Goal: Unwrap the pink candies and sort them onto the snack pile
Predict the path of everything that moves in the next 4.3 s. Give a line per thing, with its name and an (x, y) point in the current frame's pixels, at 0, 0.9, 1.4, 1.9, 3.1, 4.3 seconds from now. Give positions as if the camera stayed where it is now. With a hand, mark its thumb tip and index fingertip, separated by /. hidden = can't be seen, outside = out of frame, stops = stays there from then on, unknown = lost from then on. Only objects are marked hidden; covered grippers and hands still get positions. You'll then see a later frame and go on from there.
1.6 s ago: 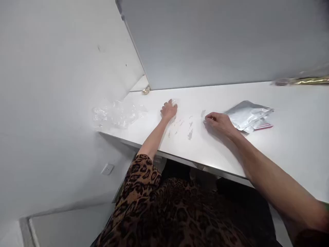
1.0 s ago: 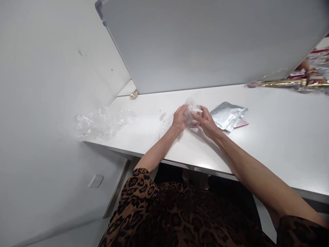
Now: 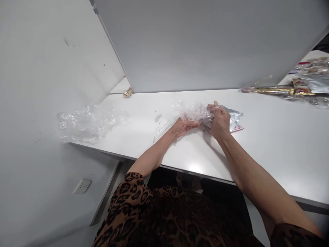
clear plastic wrap: (195, 114) (203, 115) (187, 108) (191, 111) (188, 116) (188, 130)
left hand: (197, 121)/(200, 117) (183, 112)/(196, 114) (173, 108)/(185, 105) (177, 108)/(191, 105) (183, 111)/(191, 103) unknown
right hand: (213, 102)/(209, 109) (248, 91)/(232, 92) (255, 100)/(254, 105) (198, 111)/(203, 106) (197, 109)/(202, 110) (197, 110)/(202, 109)

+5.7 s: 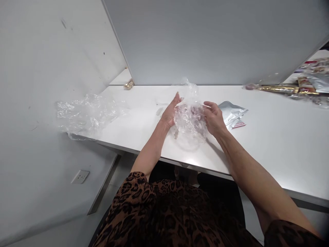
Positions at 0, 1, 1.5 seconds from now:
left hand: (178, 91)/(182, 95) (185, 110)/(185, 110) (185, 106)/(183, 108)
right hand: (199, 107)/(204, 103) (223, 96)/(218, 96) (197, 107)/(200, 110)

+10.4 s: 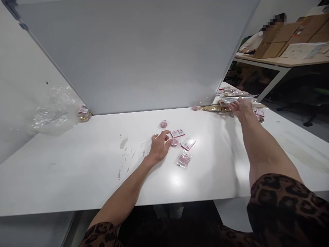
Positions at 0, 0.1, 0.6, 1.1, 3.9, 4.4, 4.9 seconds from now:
silver foil pouch: (242, 100) (224, 96) stops
small wrapped pink candy: hidden hidden (157, 155) (157, 155) (171, 143) stops
red and white packet: (188, 144) (188, 144) (187, 148) (187, 158) hidden hidden hidden
left hand: (171, 140)/(171, 133) (171, 140)/(171, 134) (162, 137)/(164, 132) (157, 134)/(159, 131) (171, 145)/(173, 139) (171, 145)/(172, 139) (172, 142)/(171, 136)
right hand: (227, 96)/(229, 98) (223, 101)/(226, 104) (186, 147)/(192, 138) (187, 154)/(197, 148) (216, 112)/(214, 107) (253, 119)/(259, 119) (227, 95)/(228, 92)

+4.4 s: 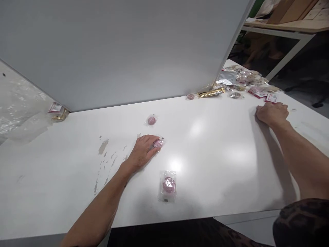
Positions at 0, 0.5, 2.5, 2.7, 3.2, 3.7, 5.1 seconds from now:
pink candy in square clear wrapper: (168, 185) (168, 185) (168, 185) (168, 185) (163, 197) (154, 159) hidden
left hand: (158, 147)/(160, 140) (158, 145)/(159, 136) (134, 128)/(134, 125) (135, 128)/(135, 124) (137, 128)/(137, 124) (137, 129)/(138, 125) (134, 128)/(135, 125)
right hand: (258, 107)/(265, 106) (230, 79)/(231, 74) (241, 68)/(251, 65) (203, 104)/(209, 103) (175, 204)/(162, 177) (160, 159)/(155, 149) (229, 73)/(241, 76)

